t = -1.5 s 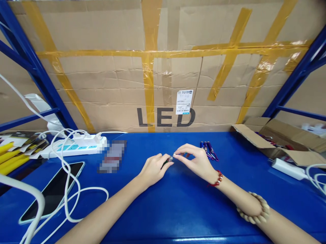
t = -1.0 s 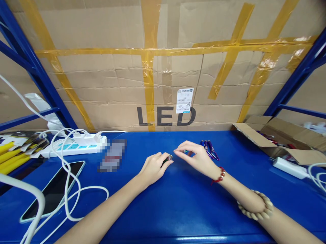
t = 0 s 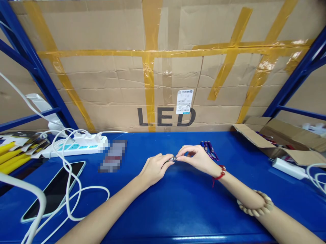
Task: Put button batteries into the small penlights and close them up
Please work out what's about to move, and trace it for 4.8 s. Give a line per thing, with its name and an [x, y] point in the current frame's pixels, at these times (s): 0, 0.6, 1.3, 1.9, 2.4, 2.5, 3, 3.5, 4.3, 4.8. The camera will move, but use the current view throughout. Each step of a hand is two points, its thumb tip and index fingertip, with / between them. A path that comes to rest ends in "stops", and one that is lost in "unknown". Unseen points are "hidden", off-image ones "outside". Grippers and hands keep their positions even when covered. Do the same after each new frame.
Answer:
green penlight body: [170, 160] [171, 166] [167, 159] [167, 165] [167, 162] [167, 161] [168, 166] [169, 166] [170, 161] [169, 166]
silver penlight end cap: [175, 159] [175, 166] [173, 158] [174, 165] [173, 162] [173, 160] [175, 166] [174, 165] [176, 160] [176, 165]
left hand: [172, 161]/[174, 159] [172, 167]/[176, 164] [170, 159]/[174, 159] [171, 166]/[172, 166] [171, 163]/[175, 163] [171, 162]/[174, 162] [172, 166]/[175, 167] [171, 167]/[174, 166] [173, 162]/[176, 163] [174, 166]/[177, 168]
right hand: [176, 157]/[176, 158] [174, 169]/[177, 167] [176, 159]/[175, 158] [175, 164]/[176, 165] [172, 162]/[176, 166] [173, 161]/[176, 159] [175, 166]/[176, 165] [173, 168]/[177, 168] [178, 161]/[176, 159] [179, 164]/[178, 165]

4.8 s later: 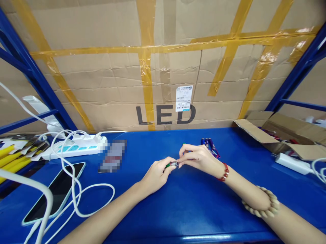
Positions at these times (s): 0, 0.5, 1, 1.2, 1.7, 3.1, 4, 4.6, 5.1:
green penlight body: [170, 165] [169, 164] [170, 159] [171, 163] [169, 164] [166, 157] [167, 166] [167, 163] [173, 166]
silver penlight end cap: [176, 163] [174, 163] [174, 159] [176, 162] [173, 164] [187, 198] [177, 161] [174, 158] [177, 166]
left hand: [174, 165]/[178, 166] [171, 165]/[173, 167] [171, 160]/[175, 159] [173, 163]/[177, 164] [171, 165]/[173, 165] [169, 157]/[169, 158] [174, 166]/[174, 165] [173, 162]/[175, 163] [174, 168]/[178, 168]
right hand: [180, 162]/[178, 163] [173, 167]/[181, 169] [177, 160]/[174, 157] [178, 162]/[176, 162] [173, 165]/[177, 167] [180, 184]/[176, 176] [179, 162]/[172, 156] [174, 158]/[174, 157] [176, 169]/[178, 166]

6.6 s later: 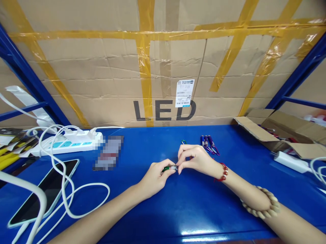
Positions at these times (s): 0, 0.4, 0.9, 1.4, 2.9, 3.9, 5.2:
green penlight body: [168, 168] [167, 168] [166, 165] [165, 161] [165, 164] stops
silver penlight end cap: [176, 167] [174, 167] [173, 164] [172, 158] [173, 162] [174, 164] [174, 161]
left hand: [174, 168]/[177, 172] [171, 168]/[171, 171] [170, 165]/[172, 165] [170, 160]/[174, 160] [169, 163]/[172, 164] [172, 165]/[173, 168] [173, 162]/[174, 165]
right hand: [176, 171]/[178, 167] [173, 171]/[176, 167] [172, 168]/[177, 165] [171, 160]/[174, 157] [172, 165]/[175, 164] [174, 166]/[177, 163] [176, 163]/[176, 160]

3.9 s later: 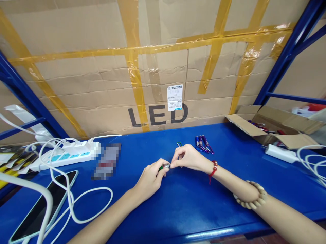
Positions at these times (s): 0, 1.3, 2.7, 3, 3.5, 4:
left hand: [166, 167]/[168, 170] [167, 164]/[169, 167] [166, 164]/[168, 168] [168, 167]/[170, 171] [165, 167]/[165, 171] [164, 166]/[170, 163]

